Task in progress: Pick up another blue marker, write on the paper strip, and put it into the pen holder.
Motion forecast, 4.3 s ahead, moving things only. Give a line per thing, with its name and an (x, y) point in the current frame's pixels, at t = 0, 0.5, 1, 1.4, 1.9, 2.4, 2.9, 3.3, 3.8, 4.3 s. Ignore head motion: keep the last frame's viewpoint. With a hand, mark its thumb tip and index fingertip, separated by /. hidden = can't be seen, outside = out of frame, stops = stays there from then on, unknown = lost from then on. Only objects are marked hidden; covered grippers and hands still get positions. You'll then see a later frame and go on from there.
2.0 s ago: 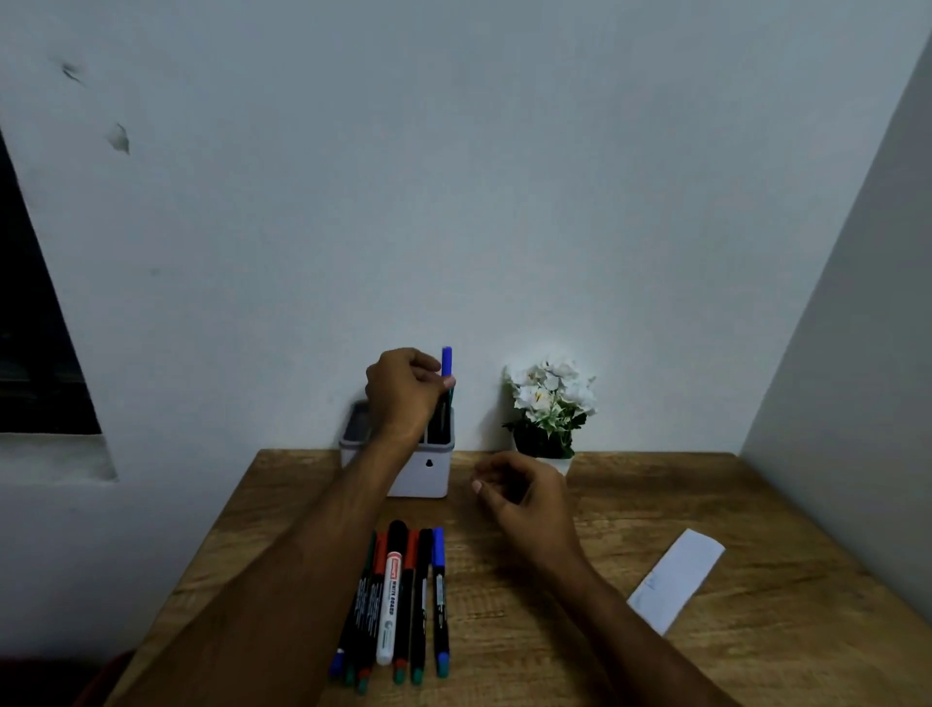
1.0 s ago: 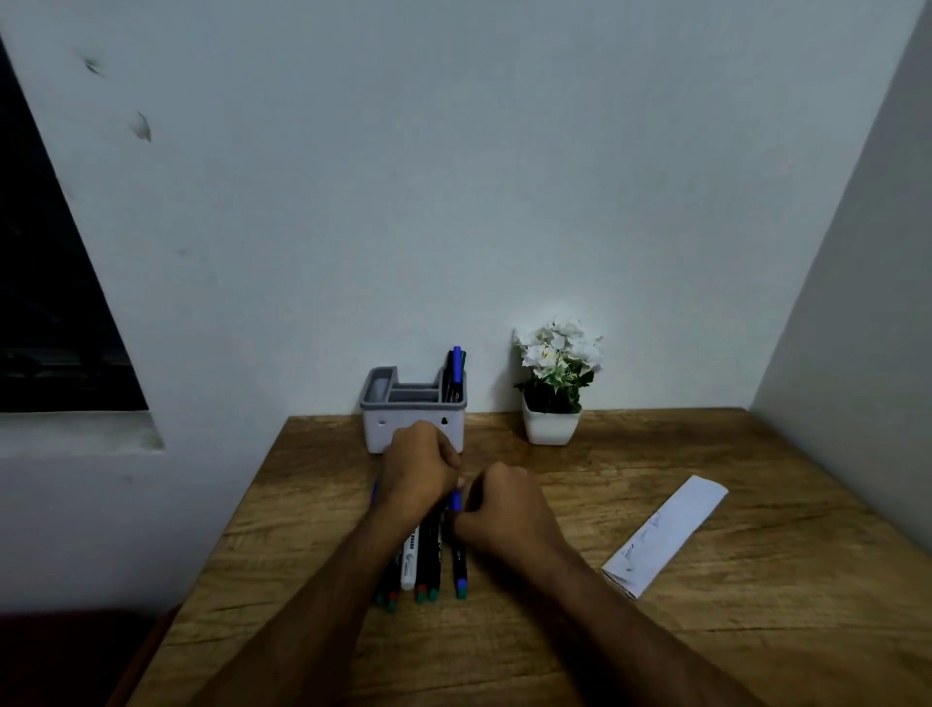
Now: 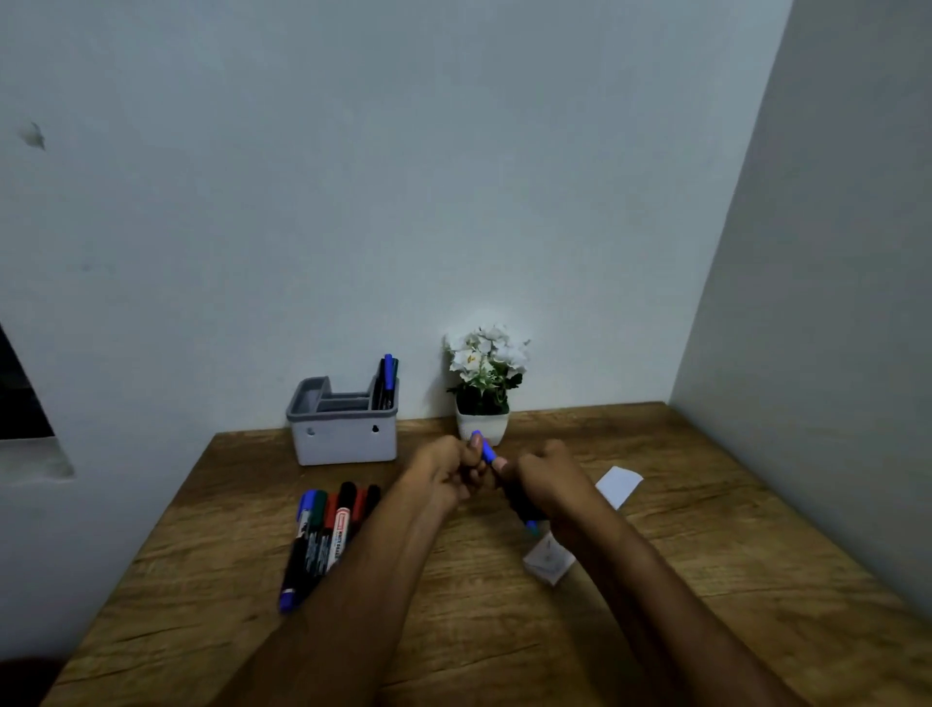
blue marker: (508, 485) (592, 482) (657, 439) (640, 464) (638, 474) (635, 476) (636, 473) (637, 471) (637, 472) (650, 457)
blue marker cap: (486, 452) (516, 473) (511, 491) (508, 487) stops
left hand: (466, 460)/(478, 452) (527, 466)/(513, 474) (526, 474)/(506, 484) (576, 509)/(585, 503) (583, 526)/(585, 508) (583, 525)/(585, 509) (581, 527)/(582, 508) (581, 524)/(583, 508) (582, 524)/(583, 507) (554, 491)/(562, 480)
right hand: (501, 468)/(500, 493) (582, 455)/(585, 436) (628, 441)/(618, 434) (605, 478)/(603, 472) (604, 489)/(601, 492) (600, 491)/(596, 498) (604, 485)/(600, 492) (604, 482)/(601, 489) (604, 483)/(598, 487) (615, 464)/(608, 463)

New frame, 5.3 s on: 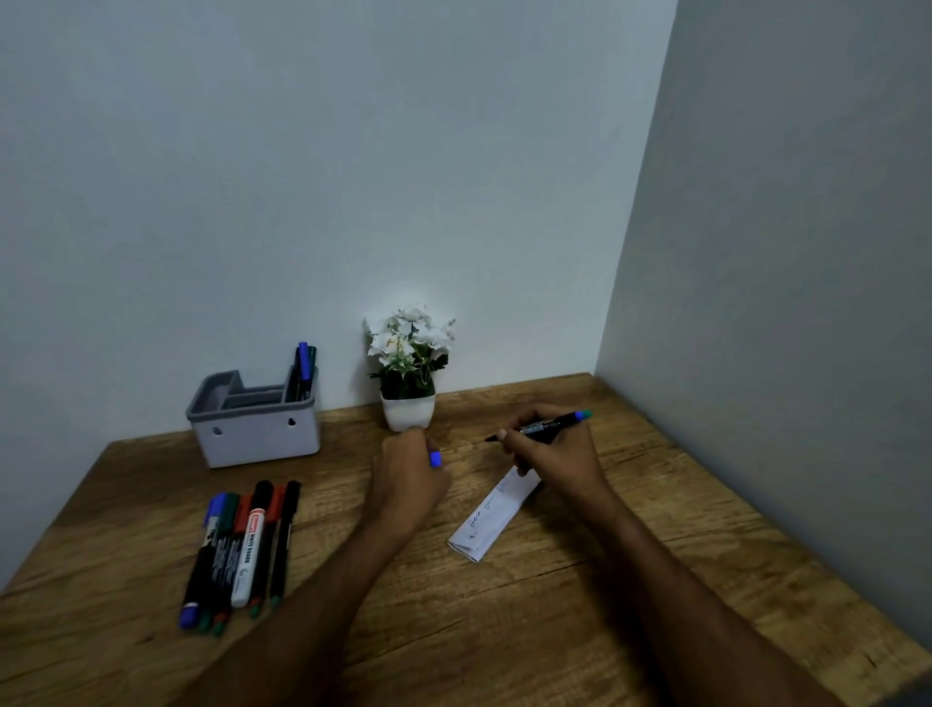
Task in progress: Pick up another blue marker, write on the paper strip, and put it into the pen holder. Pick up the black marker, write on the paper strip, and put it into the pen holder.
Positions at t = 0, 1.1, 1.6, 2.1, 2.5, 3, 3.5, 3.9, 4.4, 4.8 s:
blue marker: (540, 427) (476, 431) (427, 409) (273, 367) (261, 333) (300, 372) stops
black marker: (284, 544) (284, 544) (284, 544) (284, 544) (284, 544) (284, 544) (284, 544) (275, 552) (319, 521) (420, 471)
blue marker cap: (435, 458) (428, 431) (375, 395) (240, 326) (247, 292) (297, 355) stops
black marker cap: (291, 497) (291, 497) (291, 497) (291, 497) (291, 497) (291, 497) (291, 497) (288, 505) (315, 472) (391, 435)
left hand: (450, 467)/(436, 453) (423, 427)/(424, 428) (394, 413)/(379, 386) (262, 342)/(249, 329) (262, 309)/(249, 294) (290, 358)/(283, 349) (280, 387)/(276, 377) (293, 485)/(293, 473) (310, 459)/(305, 456) (392, 414)/(394, 421)
right hand: (504, 433)/(506, 434) (442, 428)/(448, 428) (400, 404)/(411, 402) (327, 438)/(327, 406) (316, 431)/(315, 404) (322, 434)/(321, 409) (308, 457)/(308, 450) (291, 514)/(311, 518) (305, 497)/(330, 510) (390, 443)/(402, 467)

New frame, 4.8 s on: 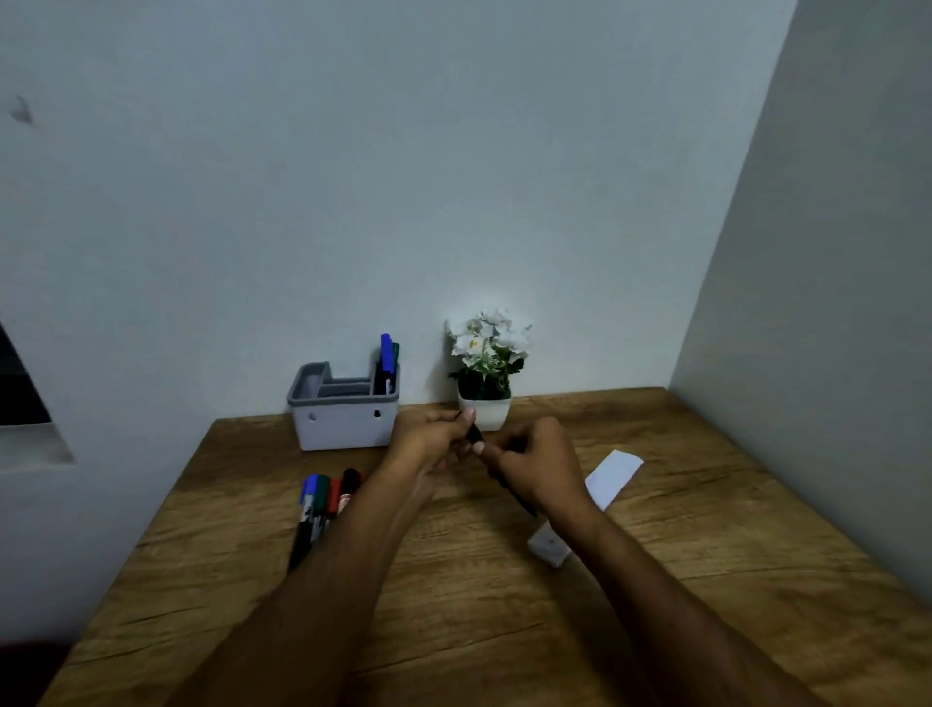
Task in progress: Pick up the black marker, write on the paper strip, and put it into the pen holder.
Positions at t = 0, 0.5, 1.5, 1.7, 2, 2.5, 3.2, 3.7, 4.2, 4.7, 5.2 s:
black marker: (504, 472) (571, 476) (679, 421) (675, 415) (662, 436) (658, 443) (655, 447) (653, 445) (656, 442) (680, 436) (682, 422)
black marker cap: (473, 434) (533, 445) (523, 480) (522, 474) (522, 464) stops
left hand: (476, 415)/(476, 421) (527, 433)/(534, 435) (530, 448)/(519, 457) (544, 458)/(555, 446) (589, 492)/(600, 482) (593, 492)/(600, 487) (589, 494)/(598, 491) (590, 494)/(599, 488) (591, 493)/(599, 488) (590, 485)/(600, 481) (532, 462)/(545, 454)
right hand: (473, 442)/(485, 467) (545, 448)/(546, 477) (648, 429)/(639, 414) (639, 419)/(634, 422) (617, 450)/(615, 445) (616, 461)/(611, 463) (615, 464)/(610, 471) (614, 457)/(611, 462) (620, 453)/(614, 458) (638, 441)/(629, 448) (634, 421)/(638, 430)

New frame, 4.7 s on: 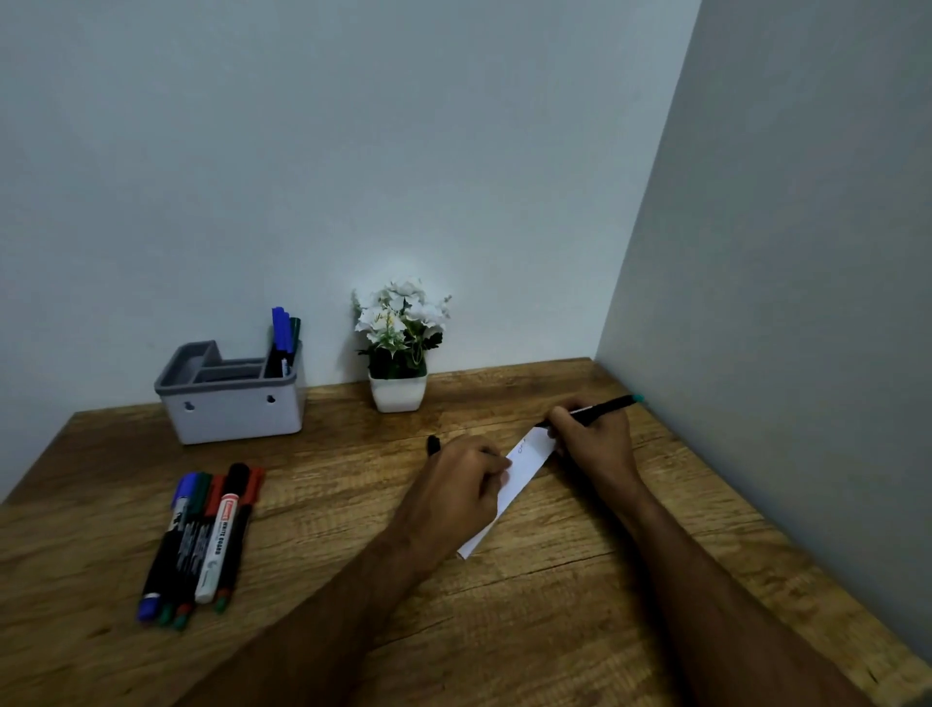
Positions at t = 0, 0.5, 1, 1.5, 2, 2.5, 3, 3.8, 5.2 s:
black marker: (590, 413) (585, 397) (573, 410) (528, 404) (512, 402) (486, 393) (472, 391) (443, 385) (239, 326)
black marker cap: (433, 445) (434, 441) (435, 438) (438, 390) (424, 390) (403, 392) (390, 390) (376, 382) (222, 285)
left hand: (504, 466)/(515, 461) (446, 443)/(461, 435) (457, 458)/(450, 443) (437, 372)/(432, 368) (422, 378)/(416, 374) (399, 384)/(399, 380) (382, 382)/(377, 375) (396, 387)/(385, 363) (231, 291)/(219, 280)
right hand: (556, 416)/(547, 424) (549, 397)/(553, 406) (538, 409)/(542, 415) (499, 399)/(495, 400) (484, 393)/(477, 397) (452, 386)/(463, 393) (438, 383)/(449, 394) (414, 381)/(424, 384) (312, 422)/(304, 403)

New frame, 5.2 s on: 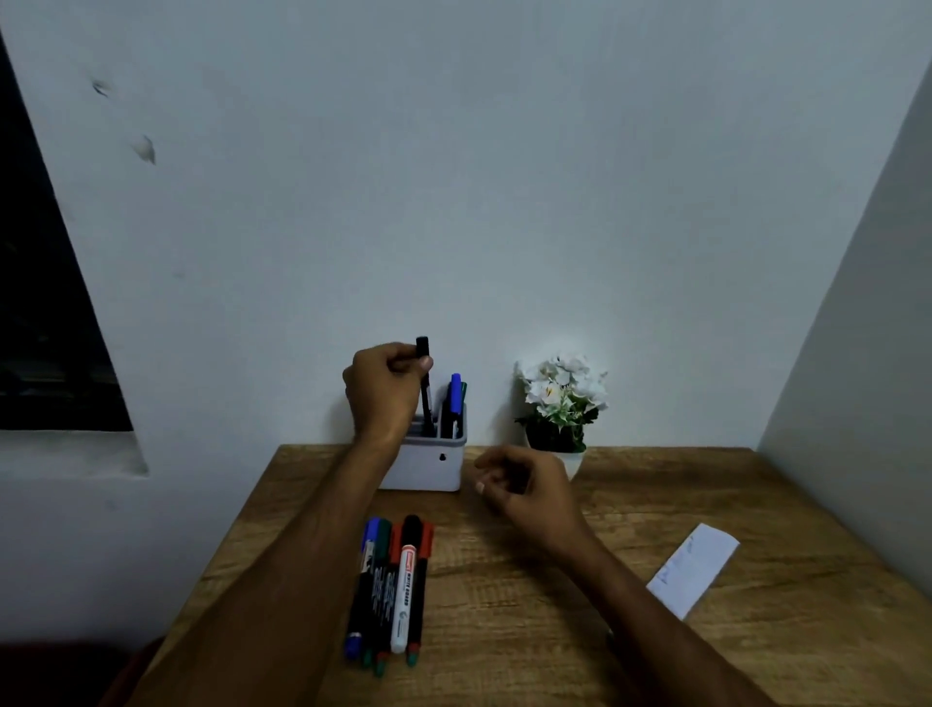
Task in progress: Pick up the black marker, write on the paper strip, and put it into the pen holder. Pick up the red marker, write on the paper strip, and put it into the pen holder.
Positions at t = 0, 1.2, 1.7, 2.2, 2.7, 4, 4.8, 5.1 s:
black marker: (425, 388) (426, 415) stops
red marker: (419, 593) (419, 593) (418, 614) (484, 556) (587, 537) (794, 520) (740, 596) (737, 598)
black marker cap: (422, 353) (427, 398) stops
red marker cap: (425, 541) (425, 541) (438, 543) (480, 492) (548, 481) hidden (546, 536) (546, 536)
left hand: (428, 358)/(418, 347) (437, 504)/(434, 483) (423, 529)/(435, 509) (480, 487)/(478, 493) (542, 483)/(556, 478) (584, 520)/(579, 511) (644, 608)/(658, 577) (645, 618)/(657, 568)
right hand: (481, 485)/(476, 466) (439, 539)/(447, 553) (417, 566)/(444, 579) (472, 523)/(502, 548) (565, 510)/(557, 529) (736, 511)/(718, 503) (681, 598)/(669, 589) (675, 605)/(672, 611)

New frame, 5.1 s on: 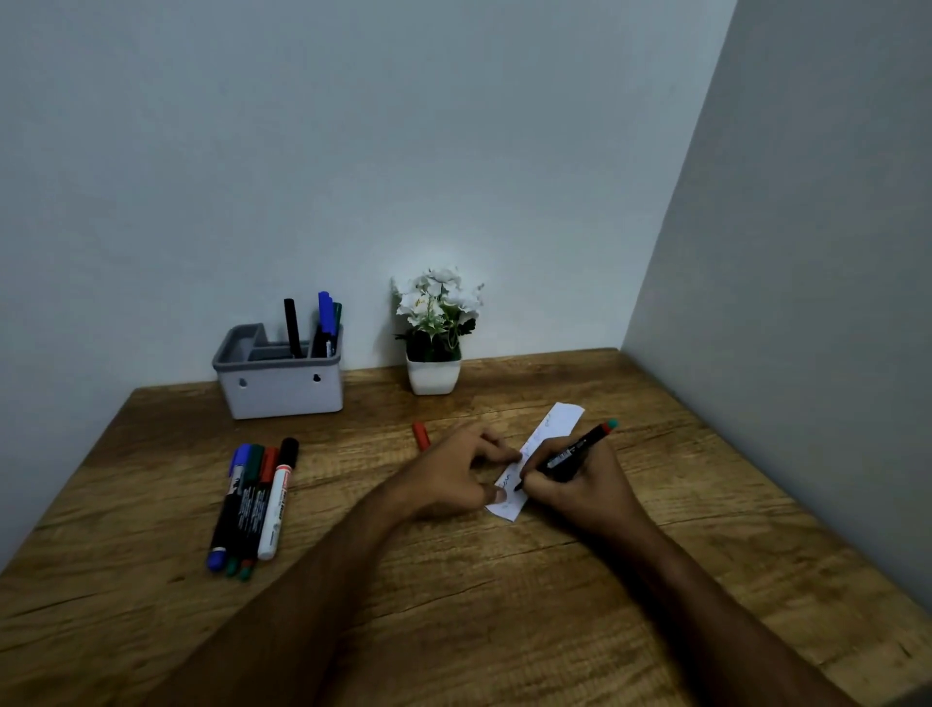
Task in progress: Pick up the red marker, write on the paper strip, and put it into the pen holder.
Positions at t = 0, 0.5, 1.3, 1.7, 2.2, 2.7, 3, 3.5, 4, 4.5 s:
red marker: (568, 455) (567, 456) (569, 450) (570, 447) (567, 443) (616, 394) (587, 395) (560, 405) (535, 408) (524, 408)
red marker cap: (421, 436) (421, 436) (421, 436) (421, 436) (421, 436) hidden hidden hidden (438, 391) (452, 398)
left hand: (507, 491)/(520, 449) (510, 491)/(521, 450) (510, 490)/(520, 449) (510, 490)/(522, 451) (510, 491)/(517, 459) (461, 424)/(476, 405) (434, 424)/(414, 418) (421, 427)/(417, 429) (435, 391)/(432, 387) (444, 389)/(439, 387)
right hand: (530, 475)/(526, 478) (528, 473)/(524, 480) (533, 466)/(524, 474) (537, 463)/(528, 471) (530, 457)/(527, 470) (572, 388)/(573, 405) (553, 383)/(549, 391) (544, 396)/(539, 399) (529, 400)/(517, 394) (516, 399)/(506, 396)

